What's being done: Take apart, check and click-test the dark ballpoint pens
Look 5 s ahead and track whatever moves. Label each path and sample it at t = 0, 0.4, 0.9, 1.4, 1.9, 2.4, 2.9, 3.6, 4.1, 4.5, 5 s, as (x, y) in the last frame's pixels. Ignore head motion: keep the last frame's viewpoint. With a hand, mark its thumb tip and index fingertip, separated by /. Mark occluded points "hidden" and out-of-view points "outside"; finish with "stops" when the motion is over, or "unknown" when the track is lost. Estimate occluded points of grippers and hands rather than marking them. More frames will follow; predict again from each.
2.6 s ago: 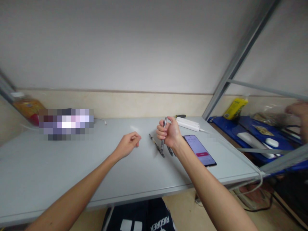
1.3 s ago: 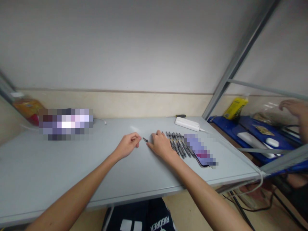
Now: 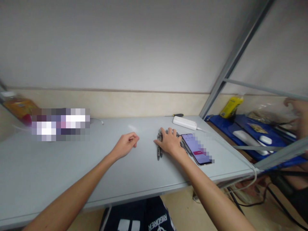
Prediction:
right hand: (155, 140)/(161, 129) (155, 140)/(162, 130) (155, 138)/(162, 131) (154, 138)/(164, 131) (154, 140)/(162, 132) (153, 140)/(159, 133) (154, 139)/(161, 133) (155, 132)/(161, 129) (151, 139)/(160, 132) (152, 144)/(161, 133) (155, 141)/(159, 134)

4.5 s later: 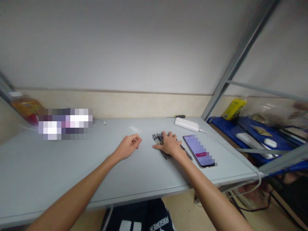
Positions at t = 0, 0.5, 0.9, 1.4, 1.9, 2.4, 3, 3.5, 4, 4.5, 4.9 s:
bunch of dark ballpoint pens: (168, 146) (168, 145) (167, 145) (162, 140) (161, 138) (152, 132) (152, 132) (150, 133) (150, 134) (149, 135) (151, 133)
left hand: (142, 140)/(140, 144) (141, 140)/(140, 145) (141, 140)/(140, 145) (141, 140)/(140, 145) (142, 140)/(140, 145) (148, 149)/(149, 137) (158, 144)/(162, 137) (159, 145)/(158, 131) (156, 144)/(159, 134) (154, 143)/(158, 135) (156, 141)/(155, 130)
right hand: (153, 145)/(163, 134) (157, 142)/(161, 136) (158, 141)/(160, 134) (160, 141)/(159, 133) (160, 141)/(160, 131) (148, 134)/(148, 123) (148, 137)/(149, 120) (141, 135)/(149, 119) (139, 137)/(148, 119) (139, 139)/(147, 120) (145, 134)/(149, 119)

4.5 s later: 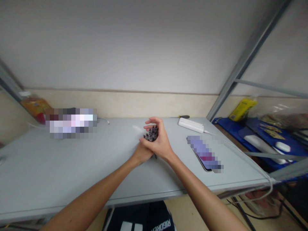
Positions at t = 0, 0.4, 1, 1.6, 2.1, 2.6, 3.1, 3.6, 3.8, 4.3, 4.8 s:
bunch of dark ballpoint pens: (152, 135) (154, 133) (154, 139) (155, 138) (152, 138) (131, 138) (106, 141) (108, 142) (107, 142) (105, 144) (104, 144)
left hand: (157, 143)/(161, 136) (159, 142)/(158, 131) (159, 147)/(156, 139) (158, 148)/(162, 138) (149, 144)/(148, 138) (131, 143)/(129, 142) (113, 143)/(108, 142) (121, 139)/(109, 135) (120, 139)/(109, 132) (116, 141)/(110, 130) (116, 141)/(115, 141)
right hand: (142, 139)/(150, 120) (148, 134)/(152, 119) (148, 132)/(151, 130) (147, 135)/(150, 130) (151, 132)/(151, 133) (152, 136)/(154, 131) (154, 138)/(154, 133) (152, 142)/(152, 135) stops

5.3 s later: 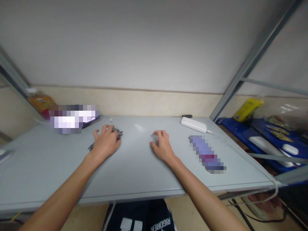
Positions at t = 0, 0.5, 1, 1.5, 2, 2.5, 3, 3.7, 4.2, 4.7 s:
dark ballpoint pen: hidden (122, 141) (141, 143) (150, 134) (154, 141) (153, 141) (150, 139) (151, 138) (153, 136) (153, 131)
left hand: (118, 138)/(117, 138) (124, 140)/(121, 143) (145, 143)/(146, 145) (145, 135)/(144, 135) (152, 141)/(153, 140) (149, 141)/(149, 144) (145, 139)/(145, 140) (149, 139)/(148, 137) (149, 136)/(148, 140) (146, 130)/(142, 130)
right hand: (153, 142)/(152, 135) (153, 143)/(151, 136) (147, 144)/(146, 144) (156, 134)/(155, 135) (154, 141)/(155, 143) (153, 142)/(155, 145) (152, 140)/(153, 140) (154, 139)/(152, 137) (156, 138)/(154, 136) (162, 130)/(160, 134)

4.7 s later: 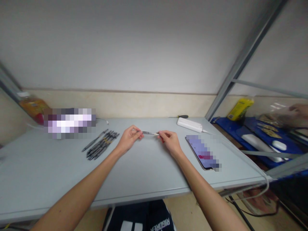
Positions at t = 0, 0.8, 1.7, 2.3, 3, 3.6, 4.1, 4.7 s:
left hand: (143, 132)/(139, 132) (141, 130)/(137, 132) (140, 130)/(137, 132) (136, 126)/(134, 136) (132, 125)/(131, 135) (133, 126)/(132, 135) (138, 128)/(135, 137) (139, 129)/(137, 131)
right hand: (159, 131)/(157, 135) (159, 130)/(158, 131) (159, 131)/(159, 132) (159, 133)/(159, 129) (167, 130)/(166, 128) (165, 130)/(164, 128) (158, 133)/(157, 131) (159, 131)/(160, 126)

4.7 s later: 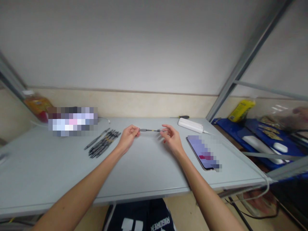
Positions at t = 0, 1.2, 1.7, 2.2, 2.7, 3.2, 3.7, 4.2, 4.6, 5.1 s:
dark ballpoint pen: (150, 130) (150, 133) (150, 134) (153, 136) (153, 134) (152, 138) (151, 140) (152, 140) (154, 135) (170, 137)
left hand: (140, 129)/(139, 131) (142, 130)/(139, 132) (143, 131)/(140, 134) (145, 133)/(141, 135) (146, 134)/(143, 135) (149, 138)/(146, 144) (147, 140)/(148, 143) (147, 140)/(149, 141) (151, 139)/(153, 139) (145, 137)/(145, 140)
right hand: (161, 131)/(161, 126) (159, 132)/(159, 142) (159, 134)/(158, 138) (161, 136)/(166, 140) (161, 131)/(161, 134) (156, 136)/(156, 138) (154, 140)/(153, 146) (155, 139)/(153, 145) (161, 131)/(160, 131) (179, 117)/(175, 125)

